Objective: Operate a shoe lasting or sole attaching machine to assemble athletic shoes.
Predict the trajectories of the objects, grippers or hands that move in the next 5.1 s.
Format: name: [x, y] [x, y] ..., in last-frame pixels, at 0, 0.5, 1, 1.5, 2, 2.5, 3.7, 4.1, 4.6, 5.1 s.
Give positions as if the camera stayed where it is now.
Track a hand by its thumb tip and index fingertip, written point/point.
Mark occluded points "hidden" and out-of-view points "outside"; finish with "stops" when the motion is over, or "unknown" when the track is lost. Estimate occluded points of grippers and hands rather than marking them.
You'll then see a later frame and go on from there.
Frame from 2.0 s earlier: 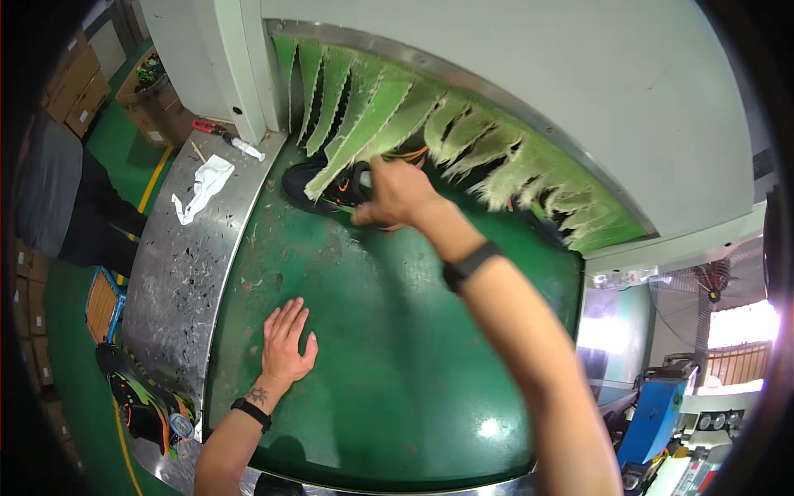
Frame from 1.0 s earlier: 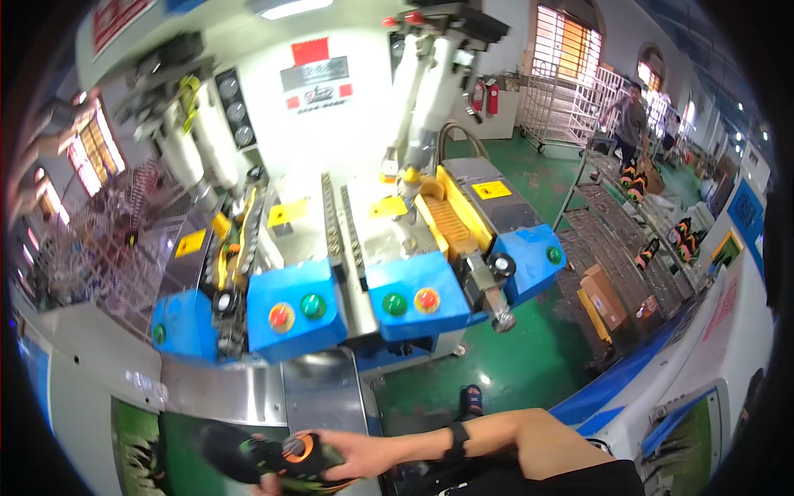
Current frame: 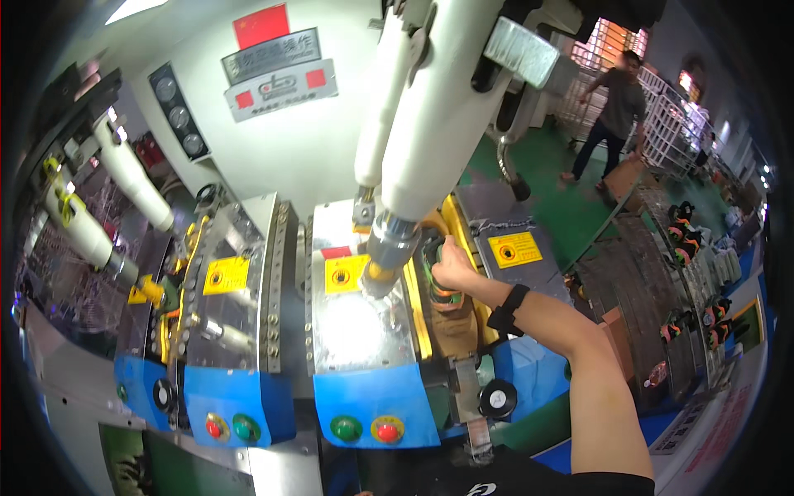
metal heel-stop slider with black knob: [481, 402] [481, 402] [481, 402] [476, 403] [471, 388] [477, 383] [479, 395] [479, 395] [479, 395] hidden
white twin-cylinder press arm: [428, 136] [428, 136] [428, 136] [428, 136] [428, 136] [428, 136] [421, 98] [425, 98] [504, 98] [504, 98]
left hand: outside/[371, 494] [364, 487]/[365, 481] [365, 493]/[364, 486] [363, 493]/[364, 487] [352, 478]/[355, 471] [361, 480]/[363, 474] outside outside outside outside
right hand: [436, 268]/[448, 246] [437, 267]/[448, 249] [436, 269]/[447, 249] [471, 425]/[445, 419] [464, 375]/[462, 363] [471, 353]/[478, 349] [460, 150]/[478, 176] [470, 147]/[481, 143] [308, 424]/[305, 390] outside

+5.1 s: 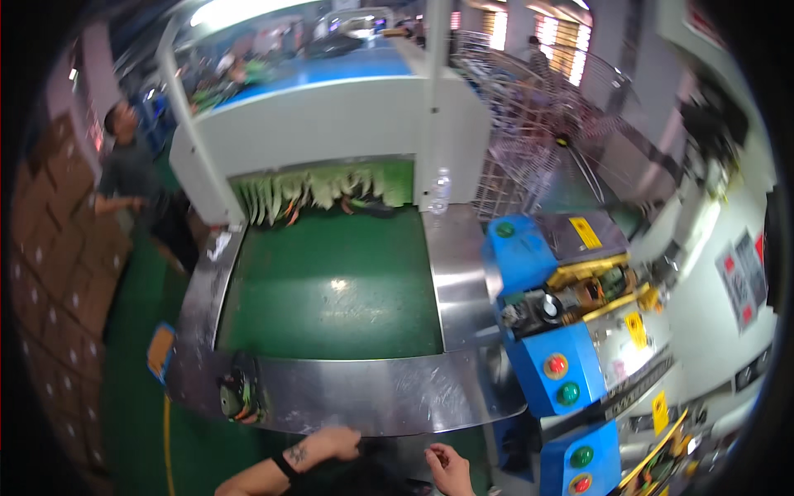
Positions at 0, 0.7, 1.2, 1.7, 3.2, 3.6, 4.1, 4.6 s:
black athletic shoe with orange and green trim: [366, 206] [345, 195] [305, 255] [311, 288] [492, 229] [445, 317] [463, 335] [466, 351]
left hand: [361, 452]/[358, 438] [291, 295]/[279, 285] [289, 286]/[280, 280] [301, 311]/[335, 318] [429, 243]/[437, 235] [388, 335]/[385, 333] [414, 363]/[408, 341] [415, 375]/[417, 350]
right hand: [432, 452]/[435, 447] [372, 213]/[384, 196] [336, 286]/[349, 288] [325, 364]/[360, 331] [618, 280]/[618, 286] [603, 286]/[615, 293] [608, 277]/[620, 287] [527, 409]/[564, 391]

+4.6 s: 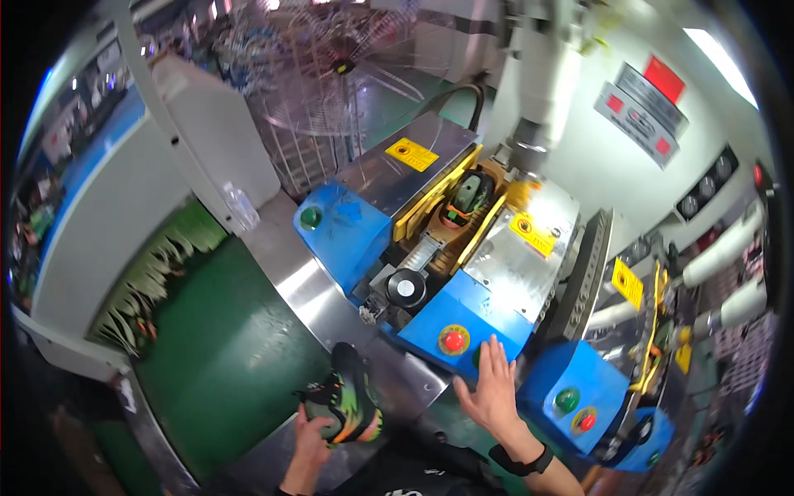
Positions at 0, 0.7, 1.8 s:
black athletic shoe with orange and green trim: [346, 399] outside outside
left hand: [331, 422]/[317, 394] outside/[314, 491] outside
right hand: [456, 388]/[484, 350] outside/[354, 490] outside

